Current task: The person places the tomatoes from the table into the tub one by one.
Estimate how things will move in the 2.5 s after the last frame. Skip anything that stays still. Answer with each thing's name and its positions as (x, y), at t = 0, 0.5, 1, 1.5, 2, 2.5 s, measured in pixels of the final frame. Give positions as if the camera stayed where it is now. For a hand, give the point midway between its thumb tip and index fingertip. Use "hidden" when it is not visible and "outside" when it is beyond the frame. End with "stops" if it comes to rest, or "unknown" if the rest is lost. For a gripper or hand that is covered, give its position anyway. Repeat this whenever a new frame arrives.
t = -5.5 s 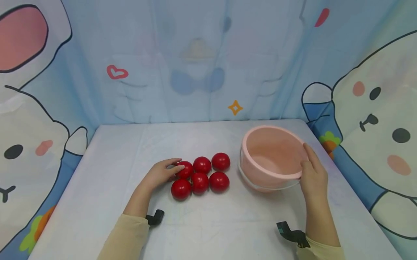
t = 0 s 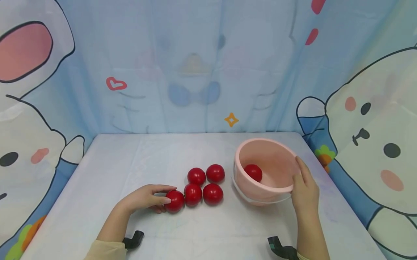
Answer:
red tomato: (174, 201) (174, 201) (172, 182) (189, 159) (224, 146) (262, 151)
left hand: (186, 193) (186, 193) (183, 176) (199, 153) (234, 140) (273, 144)

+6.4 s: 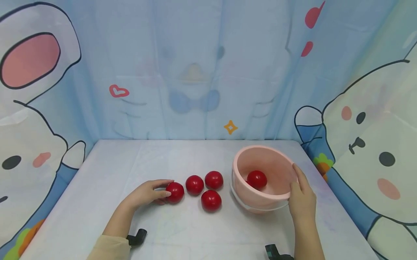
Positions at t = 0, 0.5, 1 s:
red tomato: (174, 192) (174, 192) (173, 181)
left hand: (185, 186) (185, 187) (185, 176)

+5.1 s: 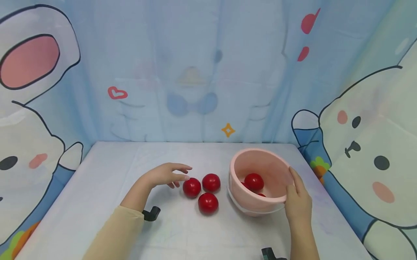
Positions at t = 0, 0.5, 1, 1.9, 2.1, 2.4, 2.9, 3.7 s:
red tomato: (192, 188) (192, 187) (192, 188) (192, 187) (191, 186) (193, 176) (210, 156) (244, 154)
left hand: (202, 172) (201, 180) (202, 181) (202, 182) (202, 180) (203, 170) (219, 151) (253, 149)

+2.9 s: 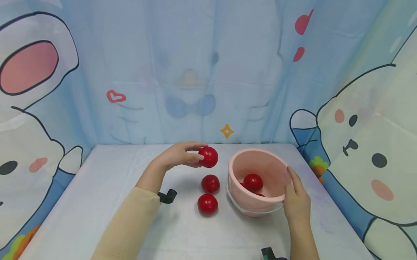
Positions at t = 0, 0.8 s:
red tomato: (208, 157) (241, 154)
left hand: (217, 152) (251, 149)

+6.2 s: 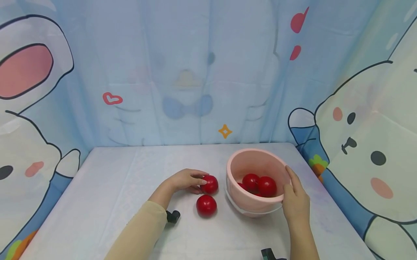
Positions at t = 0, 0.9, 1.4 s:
red tomato: (209, 184) (210, 154) (237, 143)
left hand: (219, 178) (221, 150) (247, 137)

